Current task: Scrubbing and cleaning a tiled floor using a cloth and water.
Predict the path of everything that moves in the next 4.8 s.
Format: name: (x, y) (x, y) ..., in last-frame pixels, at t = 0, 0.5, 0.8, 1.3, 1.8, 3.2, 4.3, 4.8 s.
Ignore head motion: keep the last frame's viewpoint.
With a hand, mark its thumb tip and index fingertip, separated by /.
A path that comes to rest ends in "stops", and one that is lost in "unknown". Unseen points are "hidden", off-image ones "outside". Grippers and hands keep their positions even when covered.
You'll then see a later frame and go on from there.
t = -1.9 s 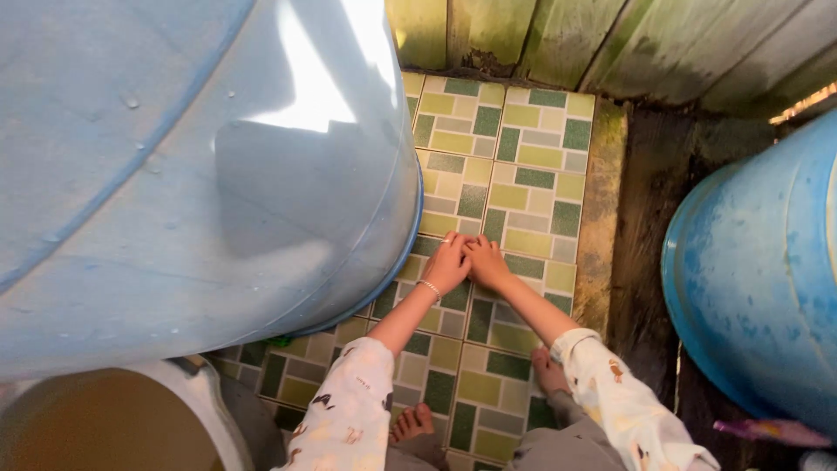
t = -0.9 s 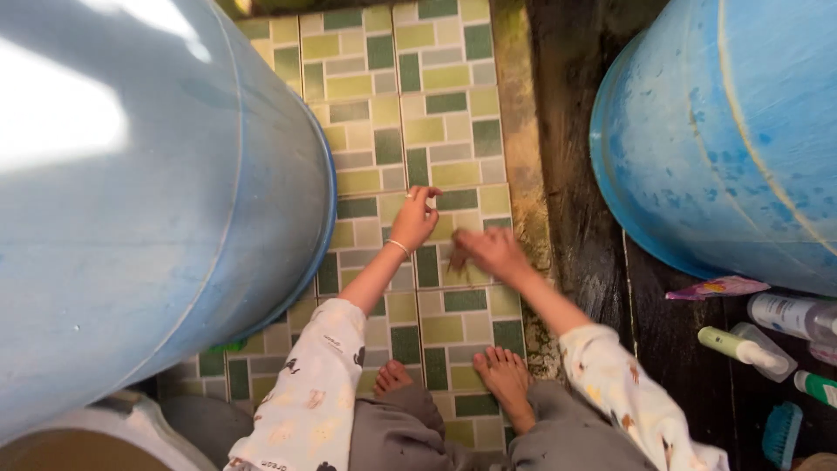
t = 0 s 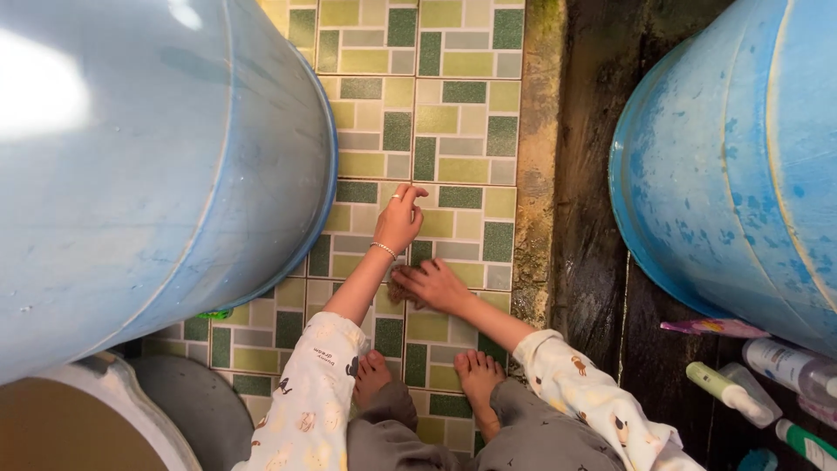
brown frayed scrubbing cloth: (402, 285) (409, 188) (329, 247) (378, 207) (323, 238) (250, 380) (408, 383) (415, 303)
left hand: (415, 209)/(422, 195) (311, 280)/(314, 265) (287, 303)/(286, 287) (274, 316)/(272, 301) (284, 336)/(274, 322) (376, 457)/(371, 450) (369, 290)/(367, 280) (367, 304)/(363, 290)
right hand: (412, 291)/(393, 271) (413, 196)/(409, 167) (342, 250)/(322, 230) (391, 213)/(379, 189) (332, 245)/(319, 220) (256, 379)/(237, 368) (386, 407)/(374, 391) (426, 312)/(418, 291)

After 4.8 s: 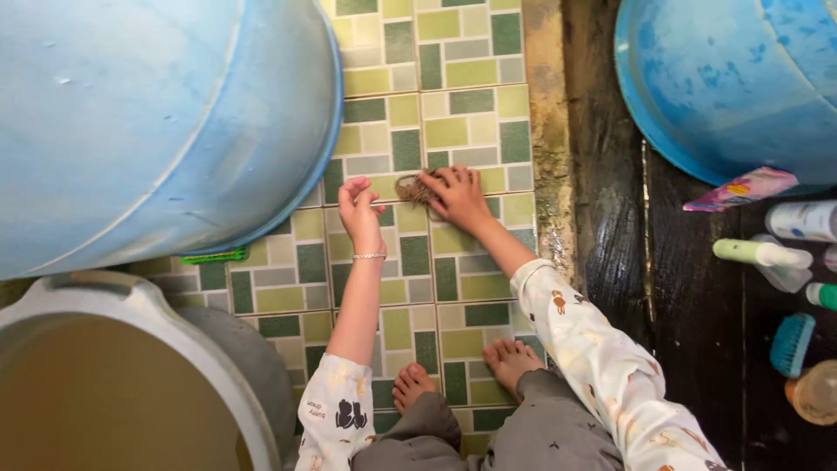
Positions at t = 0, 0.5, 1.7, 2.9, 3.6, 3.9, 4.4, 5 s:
brown frayed scrubbing cloth: (417, 190) (457, 284) (475, 275) (442, 291) (335, 265) (365, 275) (418, 291) (380, 418)
left hand: (368, 191)/(363, 178) (401, 180)/(398, 167) (396, 191)/(393, 181) (355, 242)/(345, 233) (301, 334)/(287, 324) (292, 345)/(277, 331) (335, 386)/(328, 372) (389, 349)/(384, 333)
right hand: (430, 200)/(419, 174) (468, 298)/(453, 278) (483, 287)/(471, 267) (451, 304)/(427, 298) (342, 273)/(328, 258) (309, 334)/(300, 310) (430, 304)/(413, 282) (383, 425)/(369, 411)

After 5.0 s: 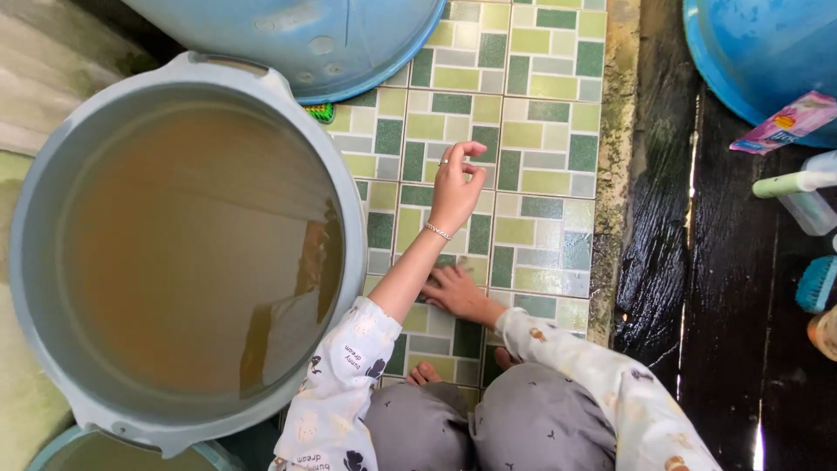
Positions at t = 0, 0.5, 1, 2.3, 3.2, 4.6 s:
brown frayed scrubbing cloth: (429, 289) (453, 166) (417, 242) (386, 256) (549, 239) (507, 221)
left hand: (480, 169)/(480, 148) (480, 74)/(480, 45) (496, 162)/(496, 152) (395, 294)/(388, 287) (441, 249)/(438, 239) (416, 256)/(413, 246)
right hand: (429, 298)/(419, 280) (445, 176)/(444, 162) (424, 264)/(410, 250) (386, 288)/(371, 279) (555, 260)/(553, 236) (506, 216)/(500, 217)

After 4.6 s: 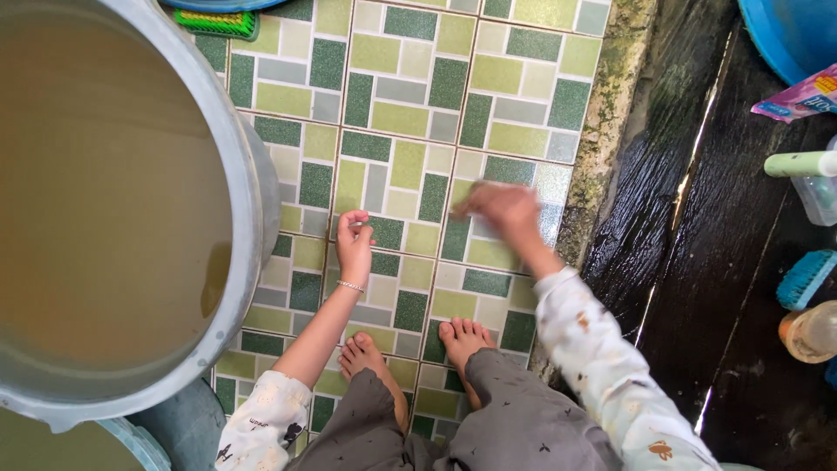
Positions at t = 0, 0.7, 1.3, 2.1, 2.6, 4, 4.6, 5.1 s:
brown frayed scrubbing cloth: (471, 203) (480, 255) (450, 95) (324, 266) hidden (353, 307) (478, 300) (483, 343)
left hand: (368, 227)/(365, 216) (371, 223)/(365, 210) (341, 256)/(335, 245) (298, 317)/(292, 306) (309, 312)/(305, 302) (327, 315)/(322, 301) (350, 324)/(345, 309) (370, 326)/(366, 312)
right hand: (471, 196)/(463, 197) (487, 276)/(479, 253) (459, 101)/(455, 78) (336, 264)/(329, 261) (322, 199)/(321, 181) (347, 332)/(342, 314) (480, 311)/(485, 309) (483, 368)/(489, 356)

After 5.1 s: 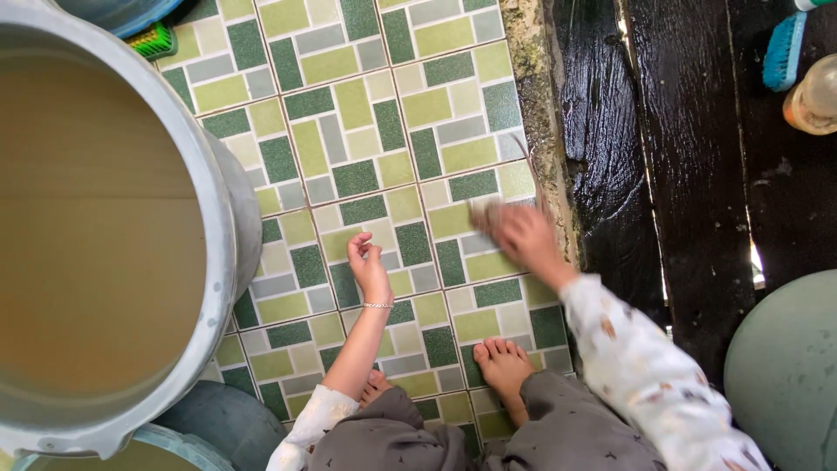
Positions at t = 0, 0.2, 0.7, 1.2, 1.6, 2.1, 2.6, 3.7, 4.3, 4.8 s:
brown frayed scrubbing cloth: (485, 216) (479, 276) (465, 150) (496, 263) (441, 223) (475, 88) (504, 143) (436, 163) (325, 351) (258, 261)
left hand: (378, 247)/(369, 236) (384, 248)/(377, 236) (369, 251)/(361, 243) (375, 256)/(367, 243) (368, 260)/(361, 249) (367, 263)/(359, 251) (365, 262)/(357, 250) (328, 294)/(315, 285) (275, 347)/(260, 344) (279, 381)/(266, 381)
right hand: (496, 240)/(495, 225) (483, 294)/(486, 284) (478, 352)/(481, 343) (511, 279)/(493, 266) (456, 214)/(432, 212) (476, 349)/(480, 339) (475, 346)/(481, 335) (446, 167)/(432, 152) (338, 357)/(313, 363) (272, 258)/(255, 246)

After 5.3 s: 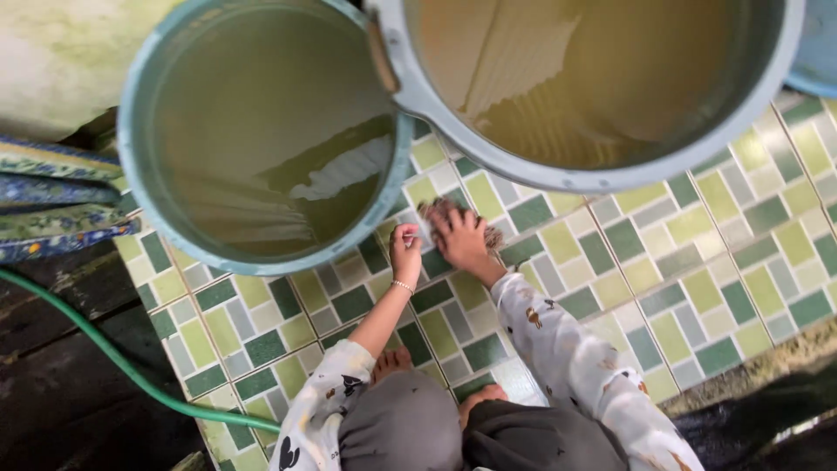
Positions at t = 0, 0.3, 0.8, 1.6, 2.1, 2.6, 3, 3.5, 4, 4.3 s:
brown frayed scrubbing cloth: (449, 217) (429, 225) (443, 240) (447, 204) (443, 158) (455, 191) (392, 228) (374, 265) (321, 295) (441, 213)
left hand: (417, 237)/(414, 227) (403, 244)/(397, 236) (402, 255)/(397, 246) (406, 262)/(399, 251) (357, 290)/(356, 288) (326, 337)/(320, 335) (318, 327)/(310, 326) (303, 326)/(296, 324) (300, 341)/(285, 338) (294, 344)/(281, 338)
right hand: (435, 238)/(432, 212) (454, 246)/(442, 211) (500, 290)/(488, 252) (464, 213)/(438, 208) (447, 166)/(447, 134) (416, 207)/(414, 175) (418, 235)/(386, 219) (384, 284)/(369, 266) (340, 303)/(314, 295) (441, 211)/(436, 191)

